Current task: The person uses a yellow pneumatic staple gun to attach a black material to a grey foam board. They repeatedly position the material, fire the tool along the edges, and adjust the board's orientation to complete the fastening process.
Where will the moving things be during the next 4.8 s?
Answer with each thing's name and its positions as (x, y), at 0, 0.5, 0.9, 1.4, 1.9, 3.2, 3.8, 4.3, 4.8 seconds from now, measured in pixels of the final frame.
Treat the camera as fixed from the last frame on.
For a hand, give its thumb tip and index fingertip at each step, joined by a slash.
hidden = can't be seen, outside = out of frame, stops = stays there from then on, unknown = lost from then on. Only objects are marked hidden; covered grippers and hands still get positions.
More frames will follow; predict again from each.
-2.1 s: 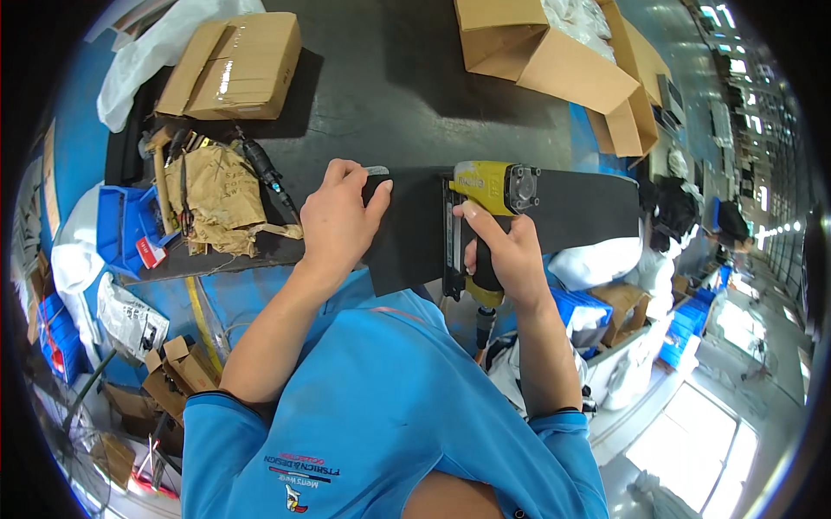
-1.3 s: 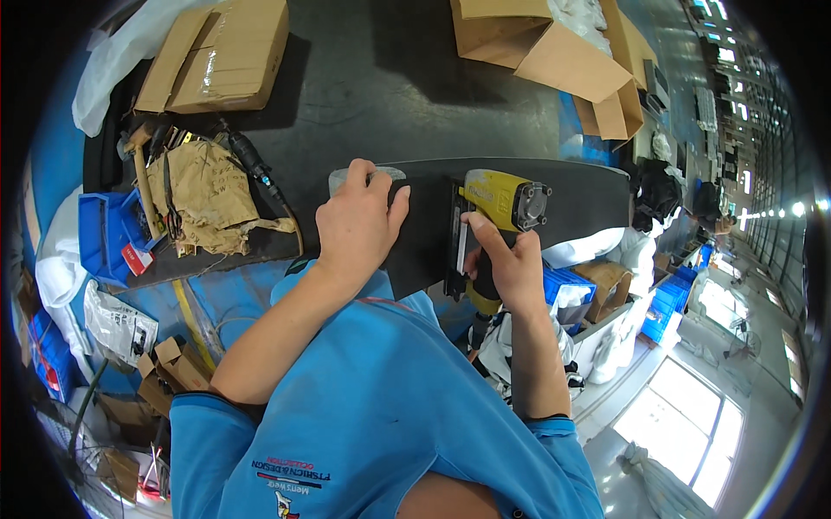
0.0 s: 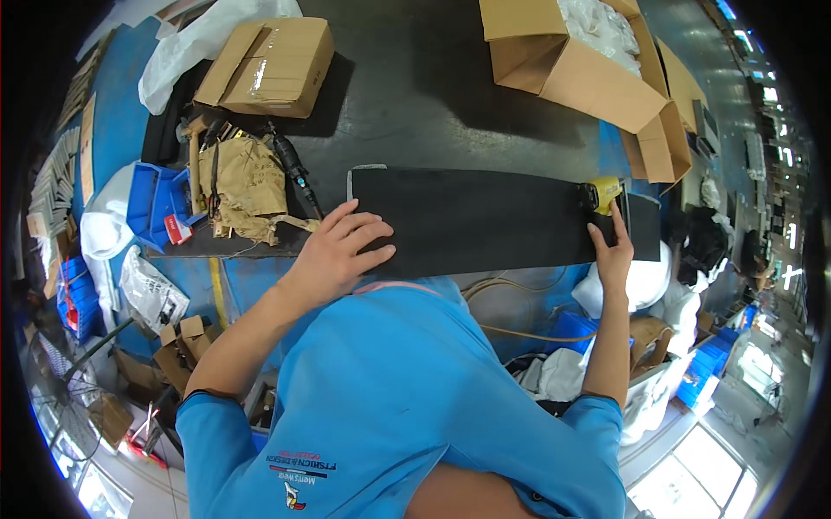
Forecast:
yellow pneumatic staple gun: (605, 208) (606, 208) (606, 208) (606, 208) (606, 208) (460, 281) (433, 280) (574, 217) (528, 217)
grey board covered with black fabric: (493, 221) (491, 211) (495, 214) (499, 215) (497, 213) (475, 212) (474, 211) (490, 211) (452, 216)
left hand: (376, 272)/(387, 254) (377, 241)/(384, 227) (386, 257)/(406, 234) (370, 265)/(395, 241) (371, 267)/(396, 242) (389, 264)/(404, 247) (383, 267)/(397, 255) (386, 267)/(391, 255) (384, 245)/(369, 236)
right hand: (591, 226)/(610, 200) (502, 243)/(504, 220) (478, 256)/(470, 241) (454, 257)/(444, 247) (437, 256)/(423, 248) (442, 305)/(452, 304) (409, 310)/(419, 304) (563, 265)/(573, 222) (527, 198)/(524, 182)

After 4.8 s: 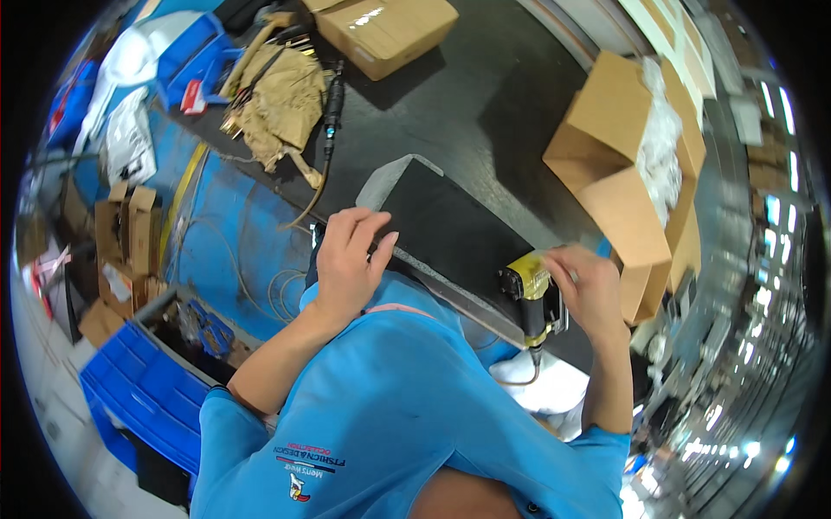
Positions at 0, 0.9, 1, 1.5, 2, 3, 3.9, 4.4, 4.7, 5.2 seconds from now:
yellow pneumatic staple gun: (531, 291) (533, 297) (533, 297) (533, 297) (533, 297) (456, 302) (463, 294) (461, 221) (458, 218) (479, 213)
grey board covered with black fabric: (461, 247) (461, 247) (461, 247) (461, 247) (461, 247) (490, 258) (491, 254) (500, 268) (501, 266) (488, 265)
left hand: (394, 238)/(388, 222) (402, 220)/(387, 226) (400, 219)/(385, 228) (394, 219)/(378, 236) (385, 226)/(413, 197) (383, 233)/(421, 205) (415, 211)/(437, 172) (427, 193)/(440, 168) stops
right hand: (536, 275)/(542, 260) (428, 169)/(435, 160) (425, 170)/(432, 161) (420, 167)/(430, 163) (448, 143)/(448, 139) (453, 296)/(441, 303) (444, 288)/(438, 291) (445, 211)/(435, 219) (436, 208)/(430, 217) (446, 215)/(449, 224)

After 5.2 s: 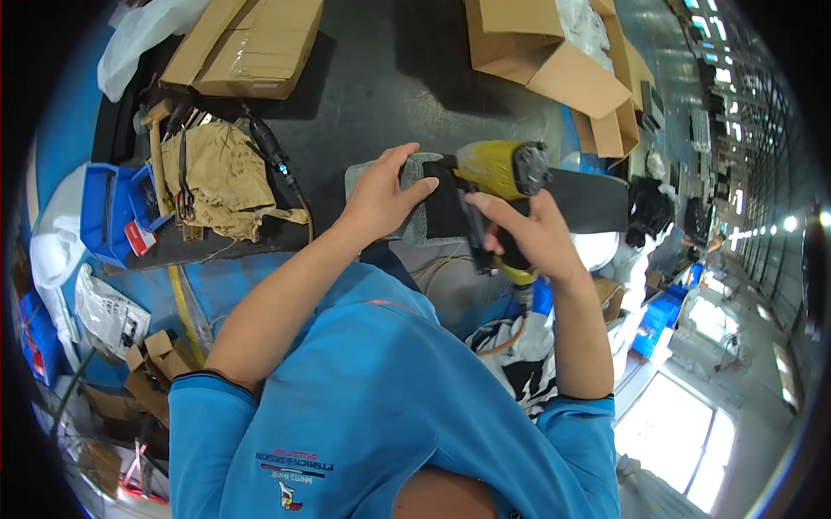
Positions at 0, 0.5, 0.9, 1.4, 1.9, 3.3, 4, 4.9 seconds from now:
yellow pneumatic staple gun: (499, 184) (482, 172) (482, 176) (483, 208) (482, 230) (527, 252) (495, 221) (489, 242)
grey board covered with black fabric: (506, 204) (480, 208) (480, 208) (485, 198) (491, 198) (512, 198) stops
left hand: (427, 183)/(416, 147) (432, 201)/(398, 151) (431, 201)/(396, 152) (427, 232)/(392, 160) (412, 215)/(396, 161) (411, 251)/(438, 192) (412, 247)/(437, 196) (417, 248)/(442, 186)
right hand: (475, 202)/(473, 202) (490, 199)/(480, 173) (493, 208)/(479, 183) (496, 240)/(462, 196) (497, 249)/(462, 210) (514, 258)/(504, 245) (477, 227)/(468, 226) (471, 249)/(468, 258)

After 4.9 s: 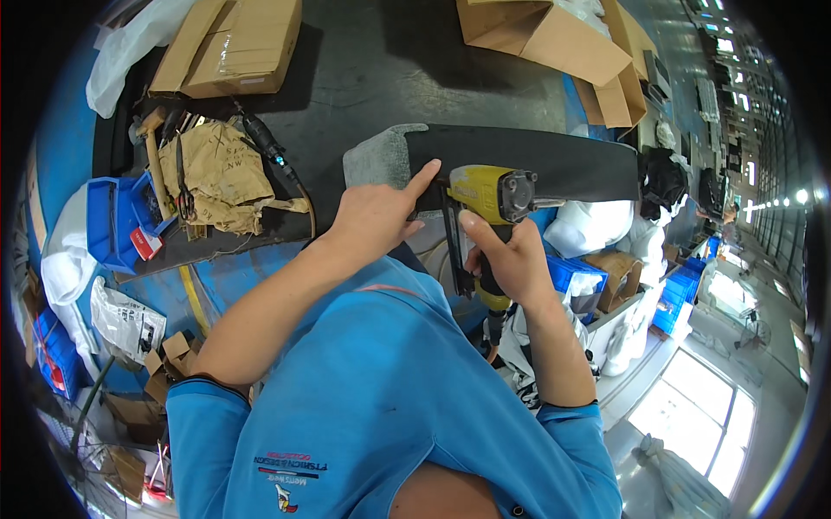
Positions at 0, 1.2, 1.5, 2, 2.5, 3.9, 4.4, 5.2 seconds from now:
yellow pneumatic staple gun: (486, 210) (586, 277) (605, 254) (627, 176) (621, 165) (648, 195) (649, 192) (650, 205)
grey board covered with black fabric: (506, 163) (550, 150) (573, 162) (589, 166) (573, 164) stops
left hand: (415, 224)/(435, 158) (606, 176)/(609, 161) (616, 172)/(618, 172) (612, 186)/(618, 180) (576, 197)/(586, 183) (616, 196)/(623, 187) stops
right hand: (467, 219)/(466, 230) (583, 284)/(578, 281) (603, 260)/(598, 257) (623, 183)/(616, 178) (614, 182)/(609, 165) (651, 204)/(643, 180) (651, 204)/(645, 182) (645, 207)/(639, 212)

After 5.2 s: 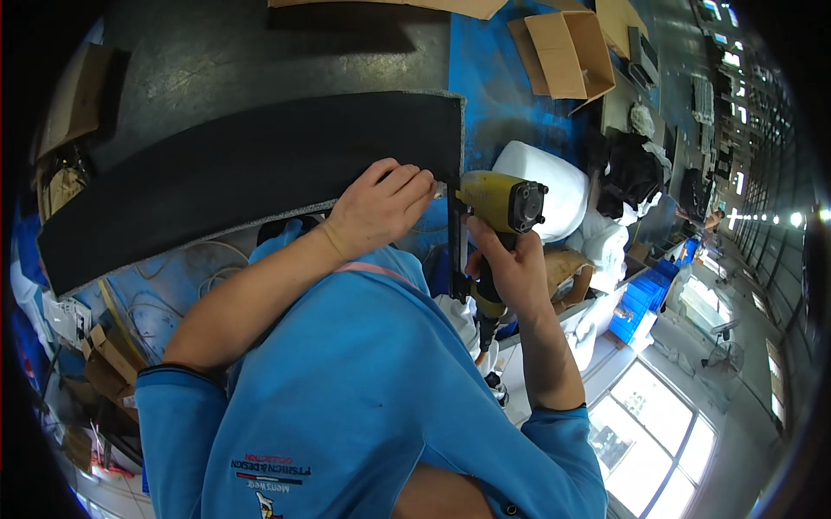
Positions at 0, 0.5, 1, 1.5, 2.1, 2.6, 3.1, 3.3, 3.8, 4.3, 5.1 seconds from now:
yellow pneumatic staple gun: (493, 218) (492, 215) (498, 210) (546, 162) (518, 89) (254, 177) (144, 207) (170, 188) (170, 197) (172, 198) (103, 248)
small red and white staple box: (47, 267) (47, 267) (47, 267) (47, 267) (47, 267) (47, 267) (47, 267) (47, 267) (53, 252) (49, 259) (45, 269)
left hand: (420, 200)/(429, 186) (416, 202)/(429, 187) (406, 220)/(415, 207) (434, 196)/(439, 178) (379, 213)/(393, 171) (163, 299)/(157, 296) (88, 278)/(92, 275) (63, 265)/(64, 265) (65, 250)/(65, 247) (62, 246)/(60, 247) (76, 283)/(75, 280)
right hand: (472, 223)/(466, 231) (468, 223)/(464, 228) (478, 222)/(474, 220) (529, 194)/(528, 155) (568, 83)/(496, 60) (235, 179)/(249, 150) (129, 217)/(151, 184) (160, 193)/(182, 189) (165, 189)/(191, 194) (159, 205)/(186, 198) (87, 270)/(120, 233)

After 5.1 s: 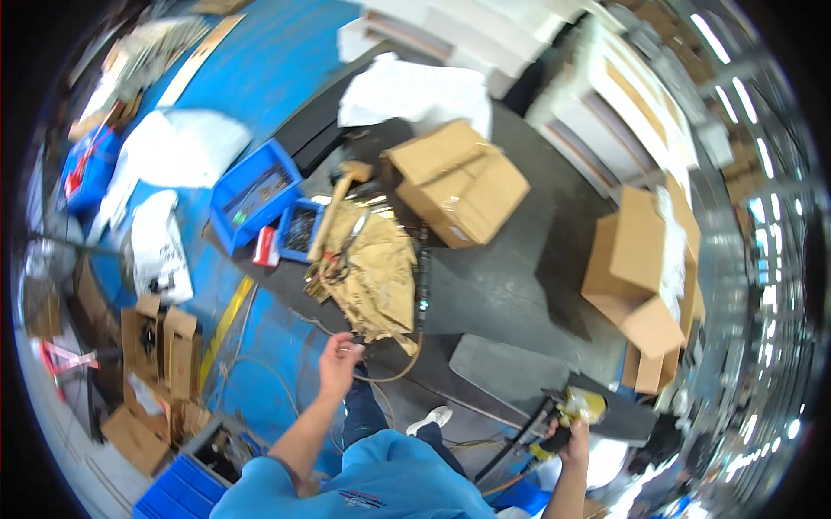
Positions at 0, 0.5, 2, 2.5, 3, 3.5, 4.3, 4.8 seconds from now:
yellow pneumatic staple gun: (571, 415) (620, 454) (659, 432) (659, 426) (653, 433) (657, 436) (646, 456) (644, 456)
strip of metal staples: (351, 348) (611, 465) hidden hidden hidden hidden hidden hidden
left hand: (359, 348)/(353, 341) (614, 465)/(614, 462) (621, 442)/(638, 431) (625, 445)/(638, 433) (627, 447)/(635, 440) (625, 446)/(632, 442) (616, 448)/(627, 441) (617, 449)/(624, 445)
right hand: (579, 423)/(562, 410) (630, 462)/(617, 444) (655, 442)/(659, 429) (656, 436)/(657, 420) (653, 443)/(652, 432) (653, 446)/(653, 433) (642, 456)/(635, 459) (640, 457)/(634, 458)

